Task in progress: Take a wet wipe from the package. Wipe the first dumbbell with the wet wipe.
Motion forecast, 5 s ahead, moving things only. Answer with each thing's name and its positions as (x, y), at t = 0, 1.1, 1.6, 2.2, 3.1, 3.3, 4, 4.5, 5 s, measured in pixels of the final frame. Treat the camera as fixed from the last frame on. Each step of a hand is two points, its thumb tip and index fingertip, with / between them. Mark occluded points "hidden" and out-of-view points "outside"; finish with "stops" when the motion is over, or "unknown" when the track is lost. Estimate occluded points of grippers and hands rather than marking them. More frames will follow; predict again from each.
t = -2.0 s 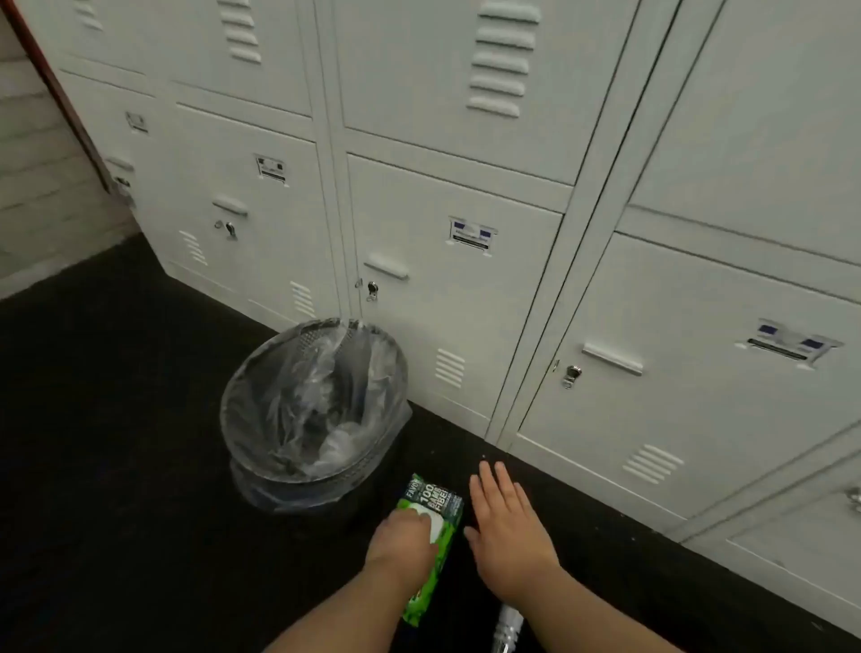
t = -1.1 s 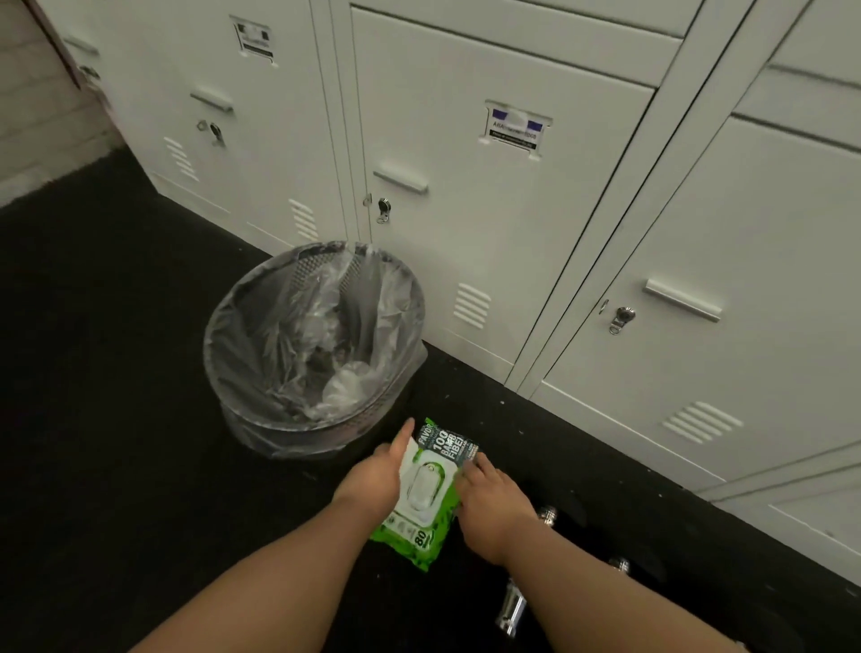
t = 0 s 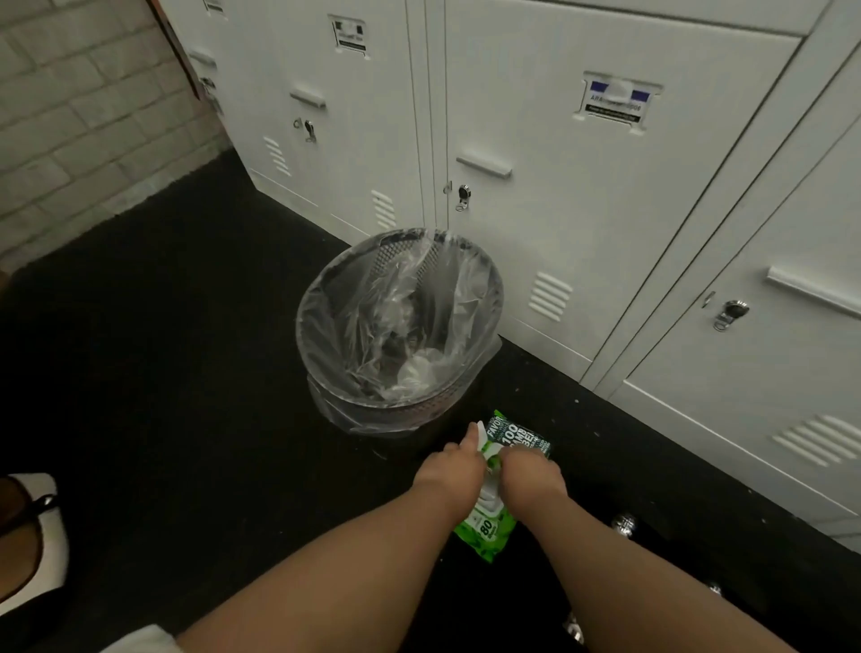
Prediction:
white wet wipe: (492, 474) outside hidden hidden hidden hidden outside (742, 547) (650, 550)
left hand: (457, 474)/(472, 452) outside unknown
right hand: (509, 469)/(503, 464) outside unknown

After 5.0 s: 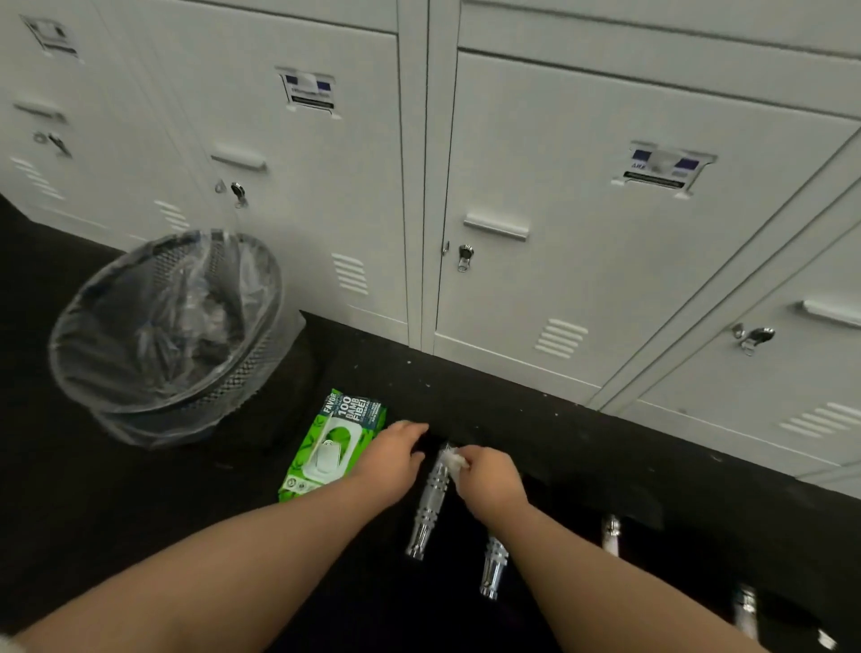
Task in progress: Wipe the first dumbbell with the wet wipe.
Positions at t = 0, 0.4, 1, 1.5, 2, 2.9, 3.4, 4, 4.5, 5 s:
white wet wipe: (453, 462) (430, 507) (451, 464) (445, 471) (450, 466) (446, 472) (441, 465) (420, 525) (442, 472) (451, 458)
left hand: (420, 450)/(425, 419) (425, 461)/(418, 438) (439, 478)/(440, 470) (436, 479)/(435, 467) (435, 482)/(431, 471) (434, 480)/(431, 466) (430, 480)/(425, 468) (429, 475)/(427, 459) (432, 478)/(425, 467) (435, 463)/(436, 473)
right hand: (466, 464)/(452, 458) (455, 541)/(431, 507) (446, 478)/(437, 472) (437, 484)/(432, 473) (446, 462)/(428, 468) (442, 463)/(427, 466) (434, 462)/(422, 471) (416, 525)/(412, 516) (437, 467)/(426, 465) (438, 465)/(433, 463)

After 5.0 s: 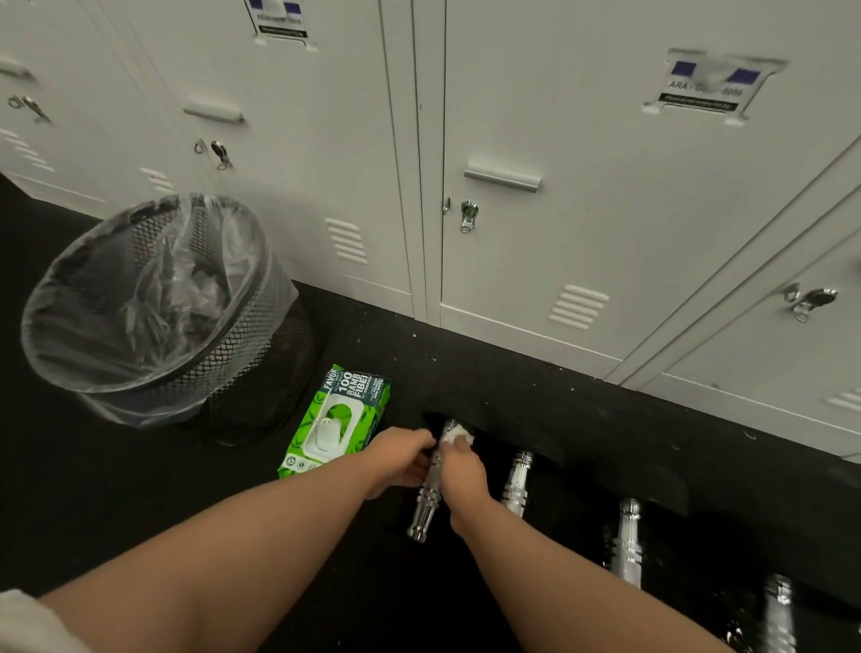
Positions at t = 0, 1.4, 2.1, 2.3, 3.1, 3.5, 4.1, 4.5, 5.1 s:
white wet wipe: (457, 436) (423, 434) (411, 471) (433, 439) (438, 433) (420, 449) (440, 436) (424, 443) (412, 468)
left hand: (440, 442)/(442, 452) (413, 442)/(421, 438) (416, 457)/(432, 464) (422, 432)/(438, 437) (434, 450)/(440, 433) (428, 459)/(437, 469) (440, 460)/(446, 441) (418, 442)/(438, 448) (415, 456)/(435, 467)
right hand: (443, 443)/(439, 441) (416, 514)/(426, 453) (423, 520)/(422, 451) (429, 526)/(423, 453) (444, 538)/(428, 459) (441, 536)/(428, 456) (449, 523)/(423, 462) (446, 523)/(421, 471) (441, 524)/(421, 467)

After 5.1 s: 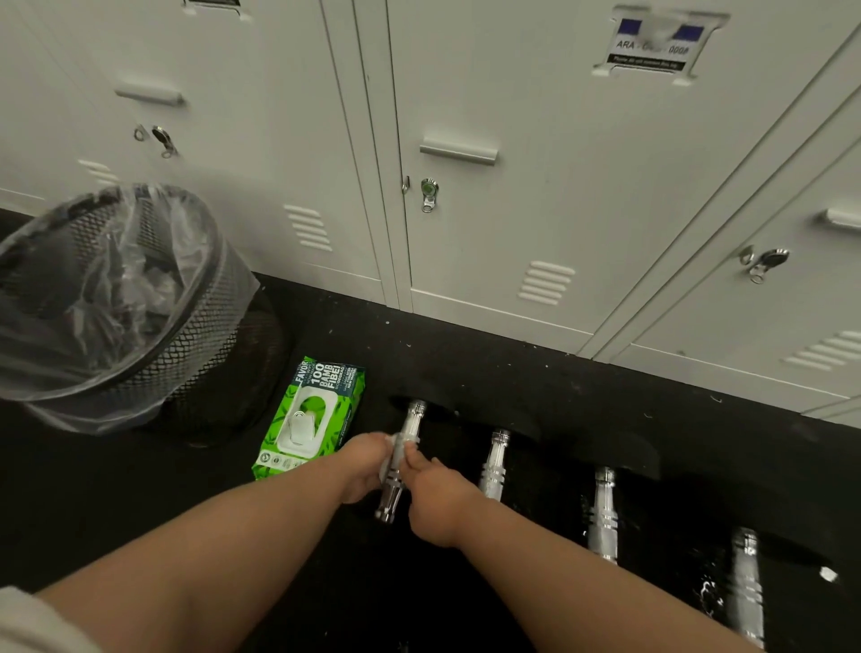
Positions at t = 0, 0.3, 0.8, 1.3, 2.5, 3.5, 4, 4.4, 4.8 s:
white wet wipe: (390, 455) (409, 424) (410, 438) (409, 459) (430, 460) (407, 502) (403, 498) (385, 502) (411, 497)
left hand: (393, 443)/(414, 452) (416, 449)/(418, 439) (408, 483)/(415, 454) (380, 460)/(384, 443) (423, 441)/(417, 429) (420, 442)/(412, 423) (415, 442)/(411, 429) (421, 446)/(411, 430) (420, 449)/(422, 438)
right hand: (421, 508)/(399, 453) (426, 491)/(400, 458) (432, 446)/(412, 422) (412, 477)/(398, 442) (434, 445)/(428, 457) (406, 498)/(396, 495) (403, 497)/(401, 501) (404, 500)/(394, 496) (422, 500)/(406, 483)

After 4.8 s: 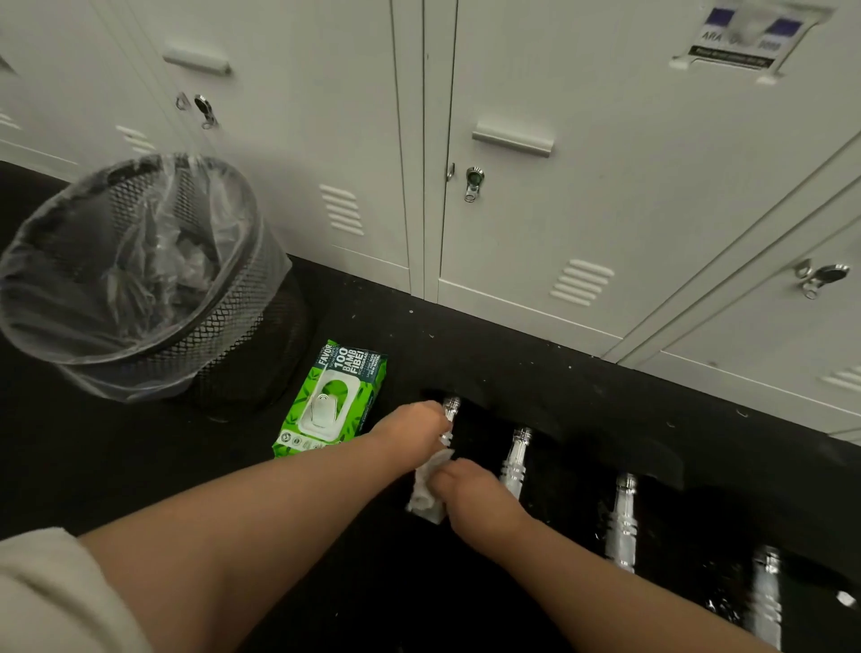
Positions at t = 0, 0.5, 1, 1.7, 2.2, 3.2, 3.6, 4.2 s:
white wet wipe: (429, 487) (406, 478) (411, 480) (442, 455) (432, 499) (442, 463) (429, 484) (428, 447)
left hand: (440, 441)/(441, 430) (436, 440)/(432, 425) (437, 442)/(442, 423) (434, 453)/(448, 406) (438, 452)/(452, 404) (438, 448)/(451, 407) (437, 446)/(447, 404) (432, 458)/(433, 405)
right hand: (441, 491)/(424, 473) (417, 501)/(407, 484) (433, 504)/(408, 482) (439, 456)/(434, 465) (438, 494)/(422, 486) (443, 440)/(438, 436) (428, 481)/(416, 472) (433, 461)/(422, 445)

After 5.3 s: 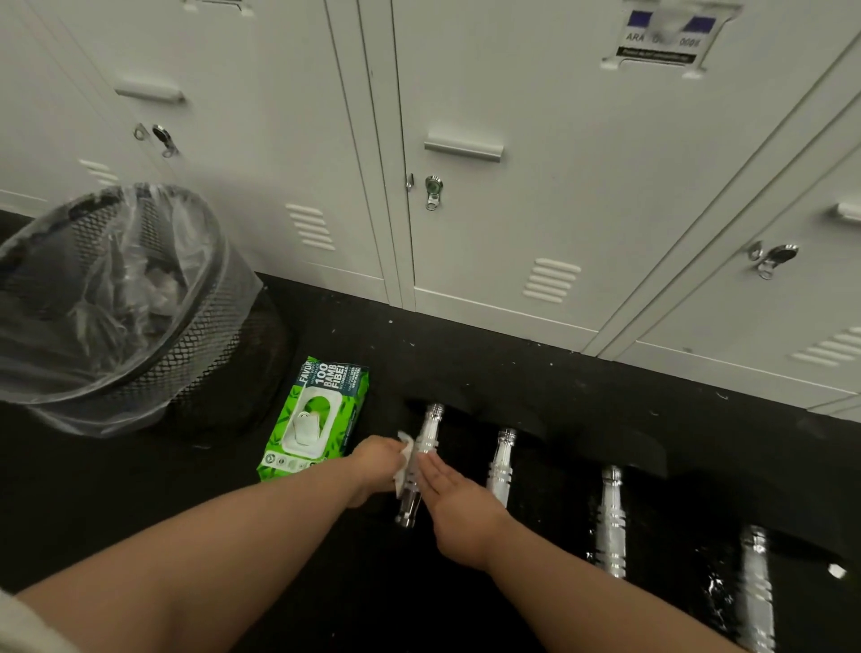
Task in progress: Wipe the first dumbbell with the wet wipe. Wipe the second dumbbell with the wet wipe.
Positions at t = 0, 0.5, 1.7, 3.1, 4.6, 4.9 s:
white wet wipe: (404, 462) (412, 434) (482, 436) (500, 477) (517, 466) (497, 458)
left hand: (400, 461)/(414, 457) (408, 436)/(413, 425) (477, 427)/(481, 412) (501, 497)/(493, 497) (483, 515)/(482, 455) (481, 510)/(483, 453)
right hand: (435, 508)/(413, 453) (432, 510)/(411, 455) (481, 441)/(477, 434) (506, 495)/(492, 484) (517, 456)/(507, 467) (510, 450)/(502, 457)

